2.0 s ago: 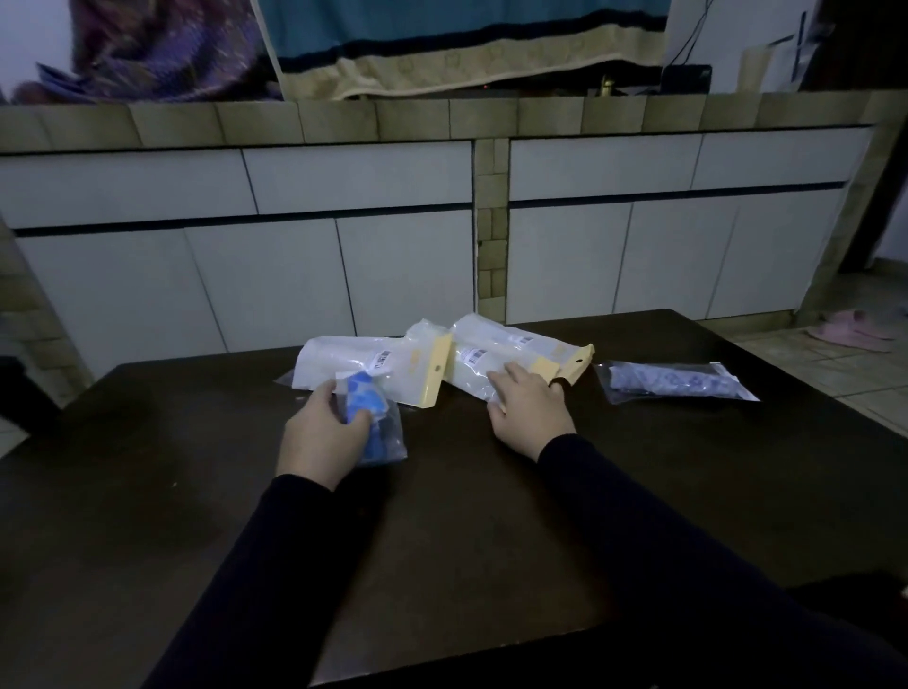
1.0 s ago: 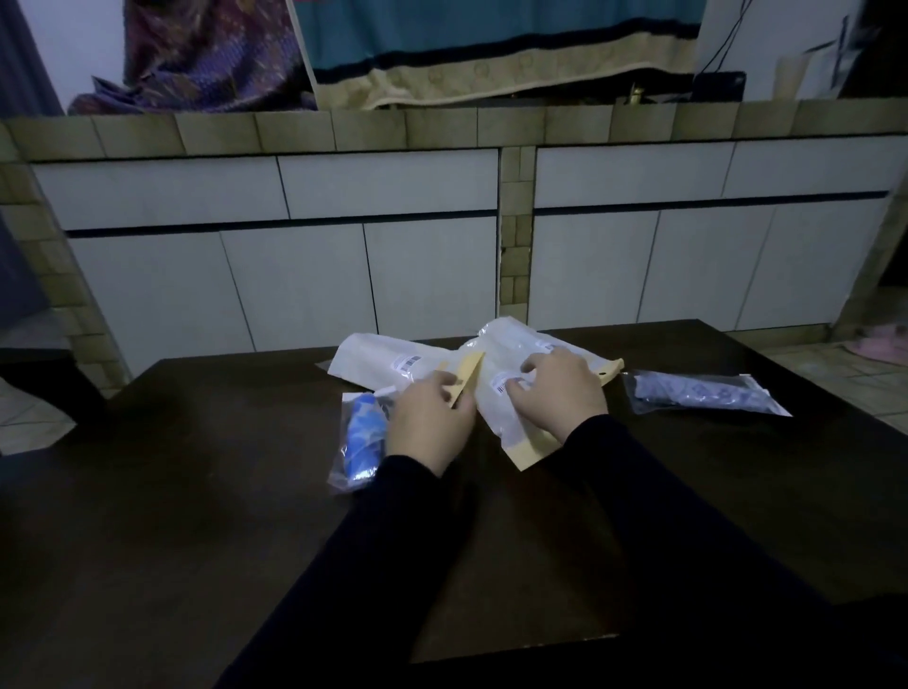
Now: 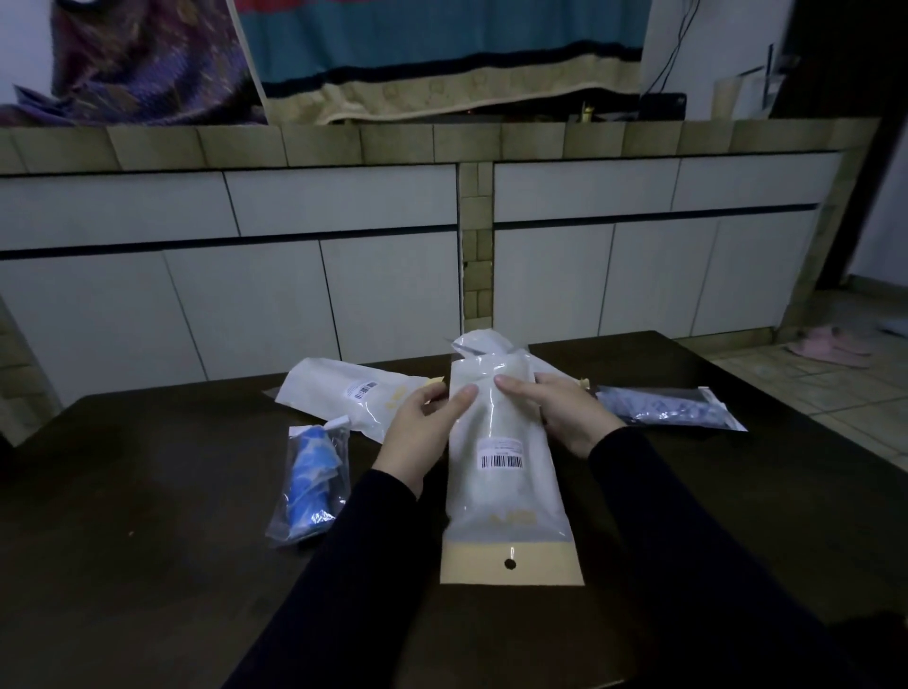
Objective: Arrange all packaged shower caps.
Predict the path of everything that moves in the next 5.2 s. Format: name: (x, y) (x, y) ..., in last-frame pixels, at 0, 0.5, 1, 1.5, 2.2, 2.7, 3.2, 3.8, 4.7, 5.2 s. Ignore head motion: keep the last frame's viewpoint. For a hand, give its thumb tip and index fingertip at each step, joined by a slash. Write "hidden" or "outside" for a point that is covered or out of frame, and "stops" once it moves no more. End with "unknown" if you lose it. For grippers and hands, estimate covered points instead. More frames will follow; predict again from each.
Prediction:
green shower cap in yellow-white packet: (502, 469) (500, 486) (497, 500) (520, 497) (495, 479) (495, 478) (494, 469) (479, 471) (482, 369) (483, 404)
left hand: (475, 389)/(461, 386) (463, 395)/(464, 395) (454, 395)/(458, 398) (477, 409)/(471, 403) (447, 389)/(450, 390) (438, 383)/(446, 391) (468, 390)/(461, 400) (438, 393)/(448, 399) (468, 381)/(445, 368) (458, 397)/(446, 397)
right hand: (494, 380)/(492, 385) (487, 379)/(485, 378) (499, 396)/(498, 387) (511, 396)/(509, 397) (486, 383)/(483, 395) (489, 377)/(492, 397) (488, 367)/(488, 388) (497, 379)/(488, 386) (527, 361)/(515, 368) (502, 404)/(505, 396)

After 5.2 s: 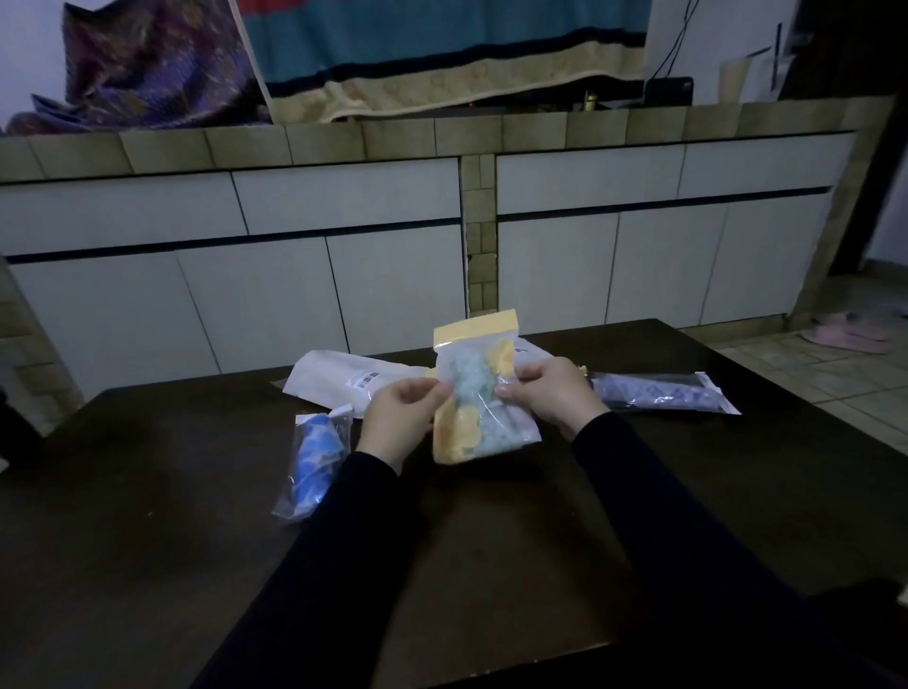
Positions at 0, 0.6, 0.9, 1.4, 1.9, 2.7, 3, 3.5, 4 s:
green shower cap in yellow-white packet: (480, 391) (425, 419) (395, 427) (442, 424) stops
pink shower cap in yellow-white packet: (348, 381) (322, 376) (317, 376) (322, 379) (297, 354) (351, 358) (375, 385) (388, 398) (373, 394)
left hand: (454, 384)/(443, 384) (376, 394)/(357, 376) (371, 396)/(353, 372) (311, 361)/(271, 365) (283, 346)/(263, 332) (373, 309)/(361, 300) (391, 342)/(389, 348) (399, 349)/(388, 319) (362, 294)/(408, 336)
right hand: (497, 390)/(501, 383) (456, 421)/(460, 423) (441, 431)/(448, 432) (372, 353)/(377, 354) (326, 349)/(334, 327) (390, 321)/(387, 311) (394, 340)/(392, 348) (419, 334)/(416, 325) (421, 330)/(419, 329)

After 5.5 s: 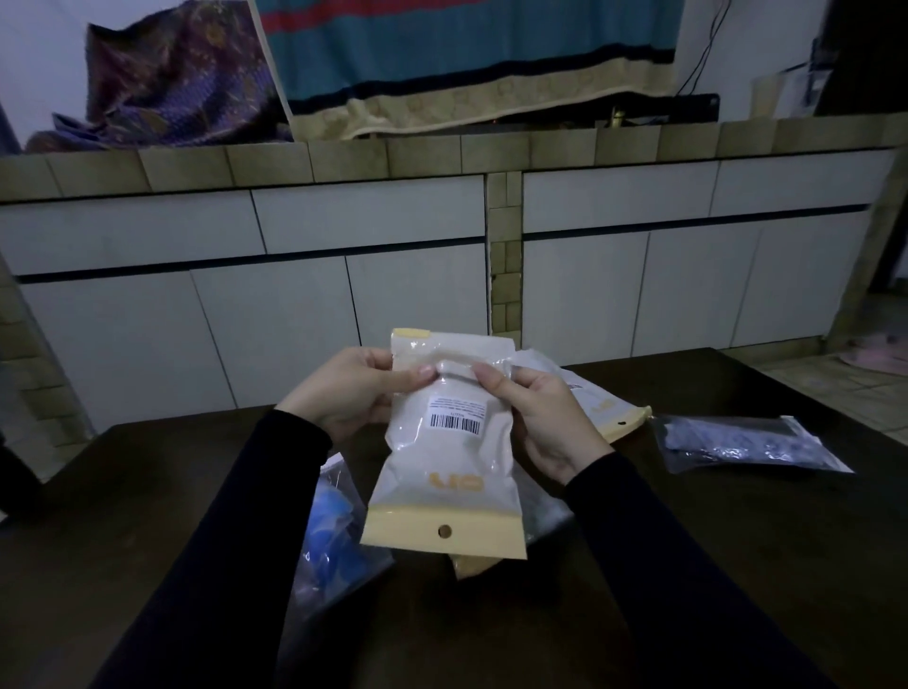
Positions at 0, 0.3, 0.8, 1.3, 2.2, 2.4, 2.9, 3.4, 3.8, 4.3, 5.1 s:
blue shower cap in clear bag: (333, 537) (333, 537) (333, 537) (333, 537) (349, 484) (349, 476) (311, 507) stops
pink shower cap in yellow-white packet: (451, 440) (439, 409) (443, 399) (439, 427) (389, 496) (381, 499) (397, 494) stops
blue shower cap in yellow-white packet: (590, 401) (590, 401) (590, 401) (590, 401) (590, 401) (590, 401) (590, 401) (570, 386) (560, 388) (580, 415) (583, 475)
left hand: (433, 377)/(439, 381) (419, 351)/(425, 348) (393, 425)/(426, 399) (440, 435)/(410, 397) (366, 455)/(352, 434) (364, 464)/(363, 455) (442, 422)/(436, 397) (560, 382)/(532, 364) (547, 380)/(506, 372) (554, 387)/(515, 354) (535, 389)/(530, 367)
right hand: (475, 371)/(462, 376) (477, 353)/(466, 352) (475, 378)/(456, 407) (451, 432)/(454, 423) (411, 458)/(432, 430) (402, 456)/(429, 442) (484, 425)/(495, 416) (585, 379)/(588, 372) (569, 386)/(580, 383) (566, 348)/(563, 358) (564, 378)/(555, 366)

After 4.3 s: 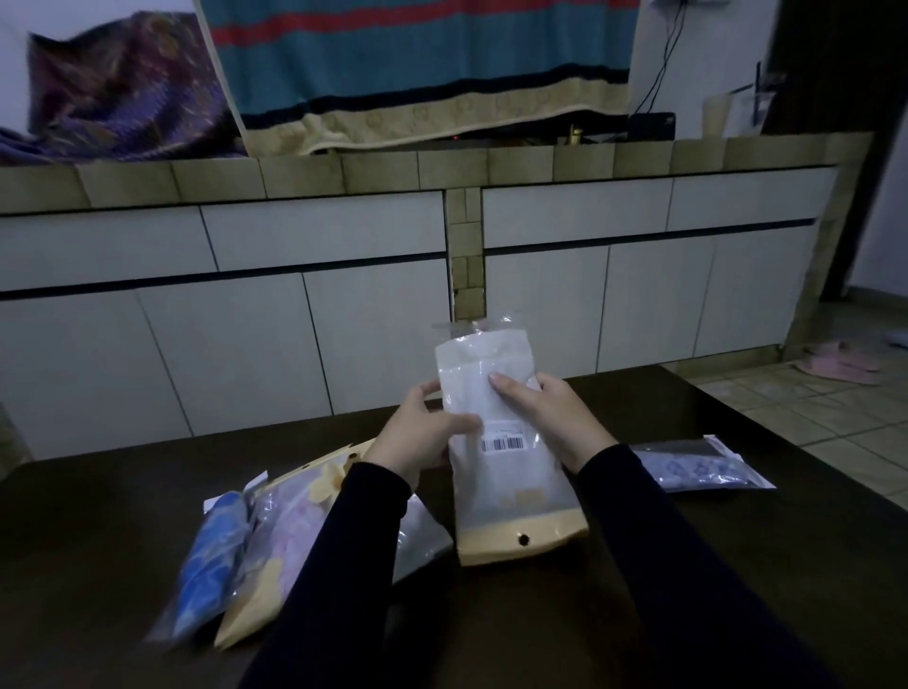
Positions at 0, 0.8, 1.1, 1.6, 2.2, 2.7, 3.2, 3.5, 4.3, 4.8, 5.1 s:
green shower cap in yellow-white packet: (420, 533) (420, 533) (420, 533) (420, 533) (420, 533) (420, 533) (420, 533) (420, 533) (420, 533) (384, 511) (368, 522)
blue shower cap in yellow-white packet: (504, 448) (500, 520) (503, 534) (502, 541) (506, 506) (502, 512) (502, 497) (494, 413) (483, 441) (467, 497) (468, 499)
left hand: (480, 418)/(446, 382) (456, 423)/(453, 399) (446, 422)/(460, 420) (471, 445)/(465, 425) (473, 438)/(463, 397) (472, 451)/(458, 437) (457, 438)/(463, 435) (462, 401)/(475, 393) (446, 422)/(426, 401) (426, 503)/(366, 490) (386, 505)/(355, 501)
right hand: (490, 378)/(492, 386) (486, 410)/(481, 396) (499, 412)/(494, 407) (527, 438)/(520, 432) (491, 434)/(498, 398) (508, 432)/(498, 438) (510, 411)/(498, 418) (534, 360)/(541, 365) (482, 440)/(496, 432) (469, 486)/(493, 485) (471, 486)/(498, 476)

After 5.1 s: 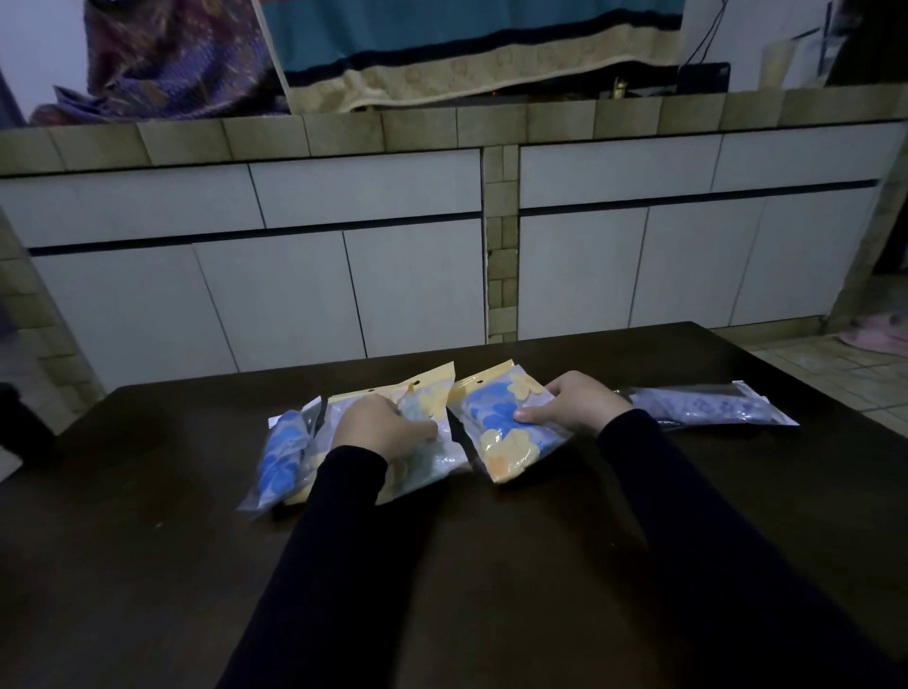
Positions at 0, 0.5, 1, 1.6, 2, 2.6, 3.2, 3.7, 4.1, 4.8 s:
lavender shower cap in clear bag: (705, 406) (705, 406) (719, 406) (694, 407) (656, 431) (647, 449) (651, 460) (623, 461) (616, 449) (629, 436)
left hand: (435, 422)/(406, 421) (450, 415)/(409, 417) (652, 418)/(622, 411) (601, 361)/(607, 359) (600, 362)/(595, 352) (603, 368)/(598, 353) (577, 380)/(604, 379) (603, 387)/(589, 376) (583, 373)/(557, 359) (586, 360)/(587, 359)
right hand: (510, 413)/(533, 408) (489, 419)/(526, 434) (646, 376)/(629, 377) (640, 374)/(624, 334) (620, 350)/(608, 342) (616, 369)/(606, 346) (626, 369)/(625, 366) (635, 389)/(626, 389) (600, 364)/(597, 369) (625, 353)/(612, 355)

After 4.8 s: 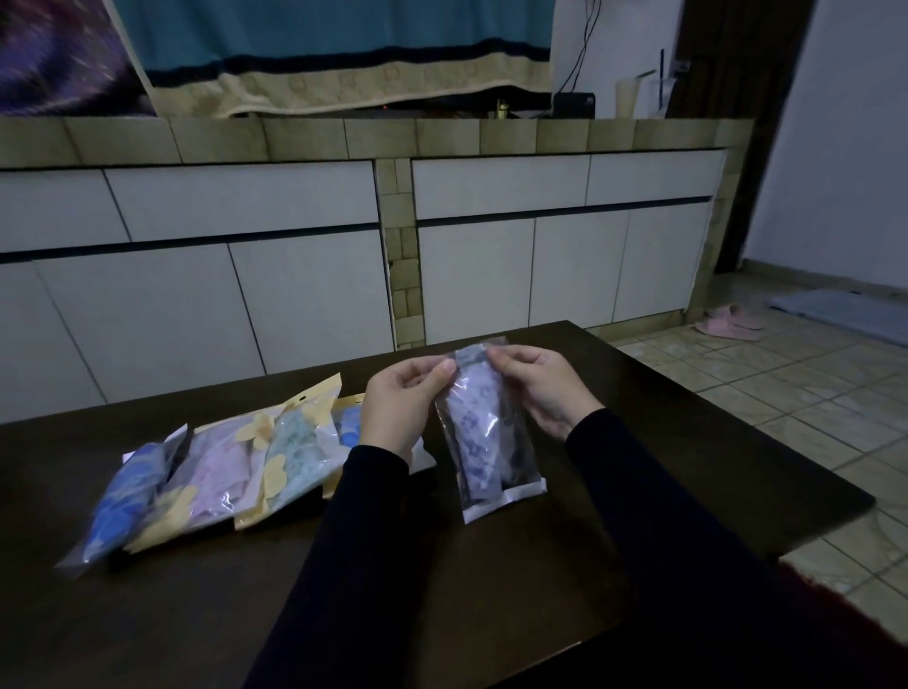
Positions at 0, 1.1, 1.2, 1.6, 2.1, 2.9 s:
lavender shower cap in clear bag: (487, 429) (469, 393) (472, 399) (449, 414) (424, 399) (448, 391)
left hand: (451, 362)/(453, 361) (441, 372)/(424, 348) (433, 434)/(404, 375) (403, 466)/(387, 420) (310, 409)/(289, 386) (275, 432)/(231, 440)
right hand: (486, 353)/(476, 356) (480, 397)/(481, 391) (484, 404)/(489, 392) (463, 418)/(465, 413) (404, 390)/(427, 357) (372, 442)/(394, 399)

